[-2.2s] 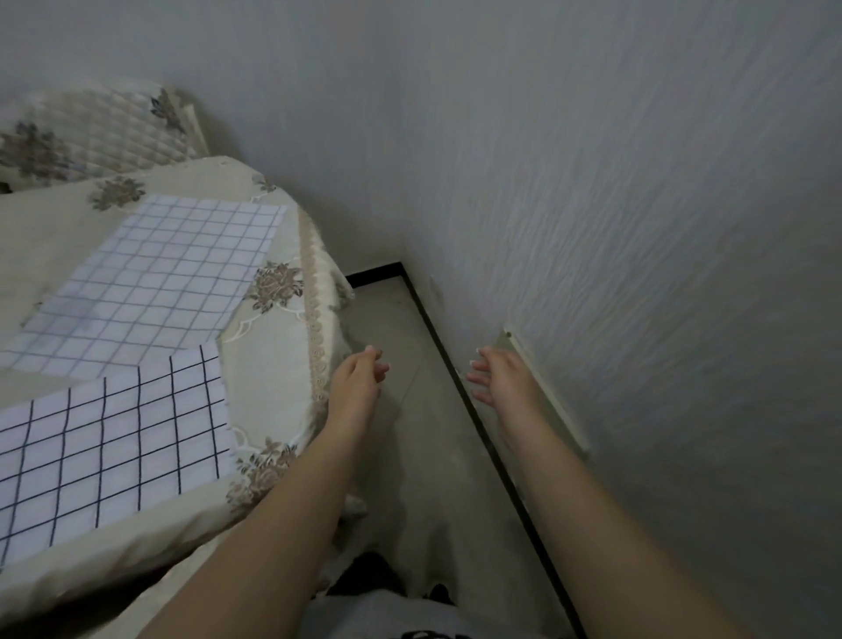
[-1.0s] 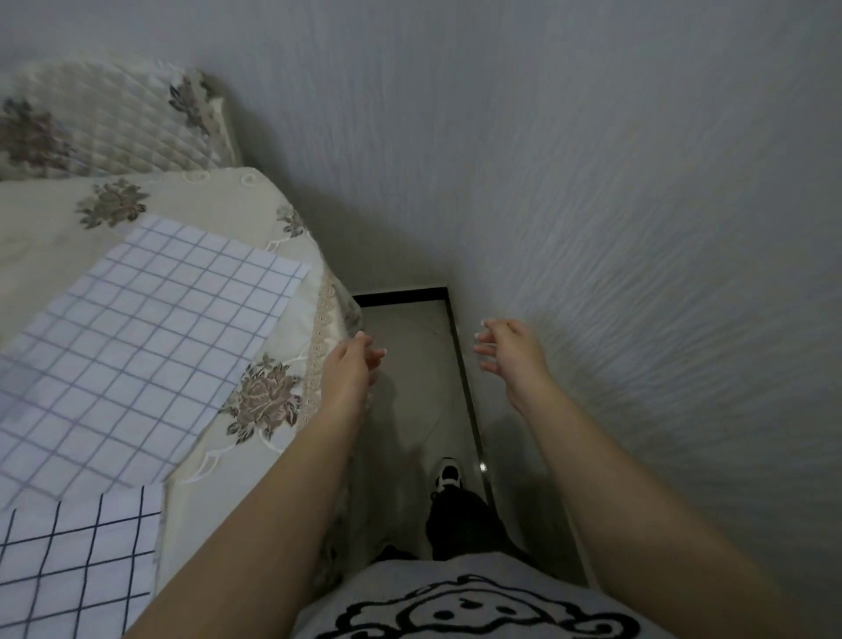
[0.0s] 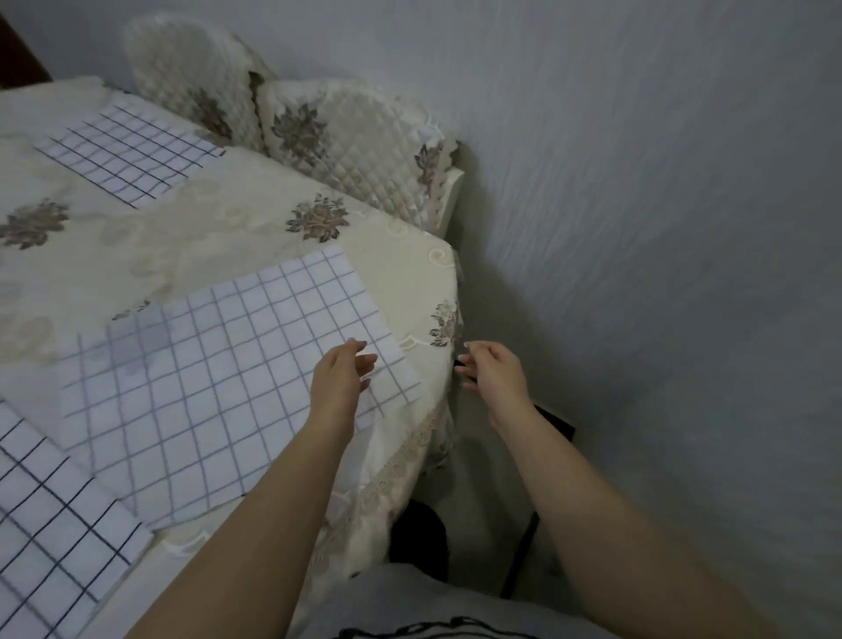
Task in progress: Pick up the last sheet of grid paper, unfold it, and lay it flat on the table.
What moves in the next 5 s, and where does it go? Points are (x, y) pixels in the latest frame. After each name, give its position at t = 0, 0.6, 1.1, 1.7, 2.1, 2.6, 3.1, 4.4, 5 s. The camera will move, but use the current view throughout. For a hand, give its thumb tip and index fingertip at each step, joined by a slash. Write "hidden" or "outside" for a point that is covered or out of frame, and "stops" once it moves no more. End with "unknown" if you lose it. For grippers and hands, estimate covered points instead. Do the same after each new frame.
white grid-patterned sheet: (230, 378) (230, 378) (230, 378) (230, 378) (230, 378) (251, 373) (230, 373) (248, 250) (274, 301)
left hand: (349, 340)/(369, 345) (261, 323)/(279, 321) (232, 357)/(249, 348) (379, 319)/(319, 334) (396, 335)/(339, 323) (368, 350)/(329, 335) (309, 381)/(327, 386) (117, 279)/(125, 276) (146, 351)/(149, 349)
right hand: (471, 345)/(463, 348) (359, 273)/(355, 279) (298, 282)/(295, 288) (348, 283)/(305, 289) (364, 288)/(313, 299) (340, 281)/(315, 297) (290, 268)/(294, 269) (288, 139)/(302, 156) (311, 197)/(325, 208)

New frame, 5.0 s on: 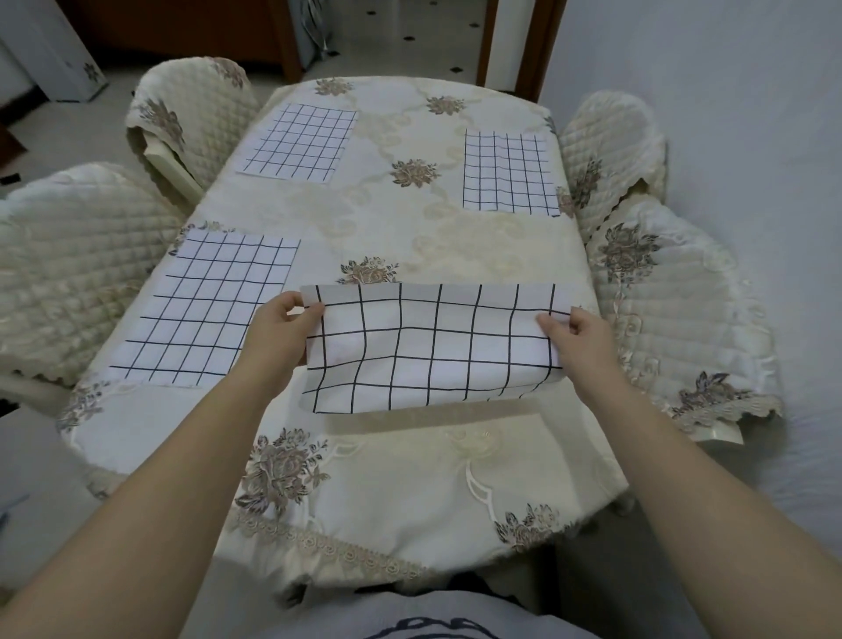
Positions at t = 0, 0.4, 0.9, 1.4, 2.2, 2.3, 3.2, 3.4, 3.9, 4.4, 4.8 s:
white grid-patterned sheet: (434, 347) (427, 372) (421, 370) (419, 373) (414, 370) (414, 368) (407, 348) (405, 334) (432, 282) (519, 255) (568, 220)
left hand: (321, 305)/(326, 304) (320, 329)/(324, 334) (323, 326)/(322, 343) (323, 347)/(325, 344) (394, 451)/(400, 441) (394, 450)/(399, 437) (380, 394)/(378, 403) (380, 348)/(381, 353) (381, 260)/(375, 264) (535, 209)/(519, 216) (565, 152)/(556, 156)
right hand: (537, 312)/(541, 329) (529, 333)/(538, 353) (511, 333)/(521, 350) (510, 343)/(511, 328) (474, 443)/(465, 431) (473, 438)/(464, 425) (471, 386)/(475, 392) (478, 348)/(482, 352) (517, 246)/(520, 248) (533, 197)/(537, 196) (637, 209)/(647, 194)

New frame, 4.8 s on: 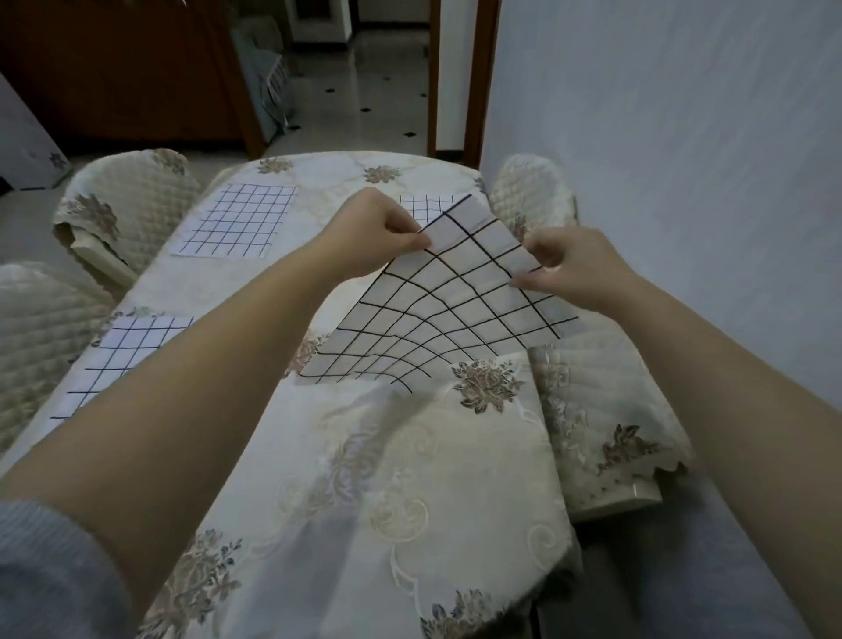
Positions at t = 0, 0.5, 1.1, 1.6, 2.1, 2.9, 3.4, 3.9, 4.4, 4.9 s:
white grid-patterned sheet: (437, 300) (454, 289) (473, 334) (478, 372) (466, 392) (457, 397) stops
left hand: (429, 238)/(426, 240) (388, 240)/(393, 242) (386, 286)/(394, 290) (399, 310)/(400, 323) (405, 331)/(409, 338) (400, 330)/(402, 337) (390, 331)/(395, 335) (385, 369)/(392, 373) (390, 415)/(387, 418) (394, 435)/(389, 429)
right hand: (509, 281)/(517, 266) (555, 273)/(557, 275) (571, 285)/(581, 298) (552, 305)/(560, 312) (521, 329)/(526, 340) (498, 328)/(500, 327) (501, 330)/(505, 331) (515, 368)/(518, 370) (520, 419)/(526, 419) (517, 429)/(525, 425)

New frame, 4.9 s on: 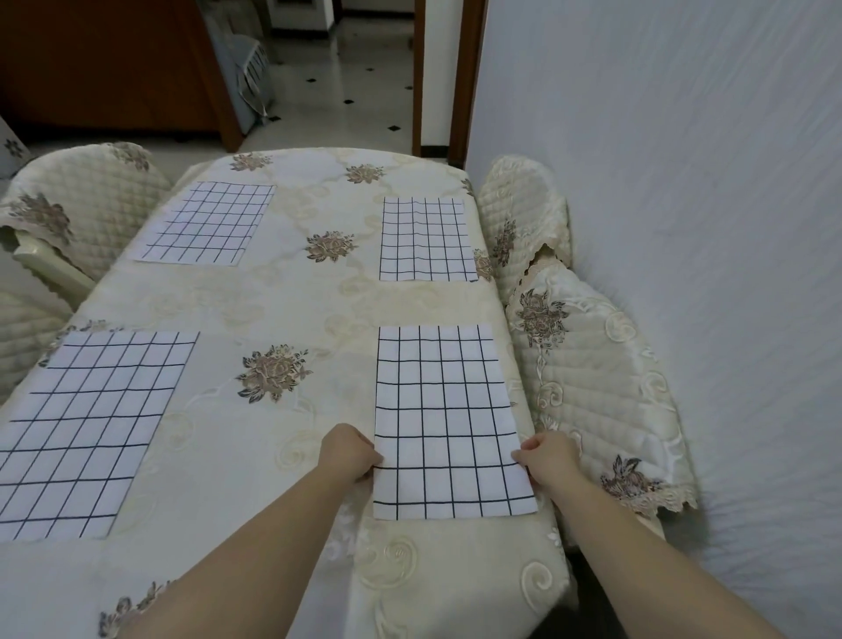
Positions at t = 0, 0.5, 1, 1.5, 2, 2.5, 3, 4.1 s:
left hand: (379, 464)/(374, 458) (377, 466)/(370, 465) (407, 451)/(413, 450) (420, 473)/(404, 430) (417, 378)/(416, 375) (426, 359)/(427, 338) (402, 364)/(371, 330) (417, 516)/(377, 439)
right hand: (510, 455)/(519, 451) (511, 459)/(520, 459) (467, 459)/(467, 441) (480, 464)/(494, 456) (460, 383)/(465, 358) (432, 361)/(435, 336) (459, 373)/(486, 340) (465, 491)/(488, 433)

